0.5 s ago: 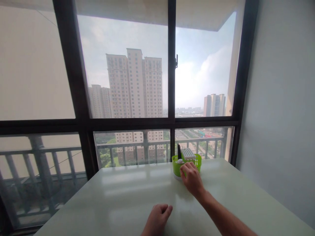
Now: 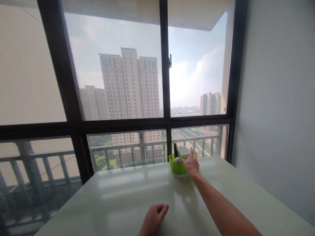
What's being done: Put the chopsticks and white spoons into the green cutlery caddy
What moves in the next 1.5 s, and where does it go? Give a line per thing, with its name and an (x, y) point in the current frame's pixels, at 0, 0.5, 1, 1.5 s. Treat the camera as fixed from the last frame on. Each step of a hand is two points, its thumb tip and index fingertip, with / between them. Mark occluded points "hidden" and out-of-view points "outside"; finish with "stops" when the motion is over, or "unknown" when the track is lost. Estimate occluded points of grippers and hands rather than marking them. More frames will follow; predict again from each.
green cutlery caddy: (182, 164) (200, 163) (215, 160) (213, 160)
right hand: (183, 156)/(191, 149) (201, 154)/(211, 147) (217, 153)/(228, 147) (216, 152)/(226, 147)

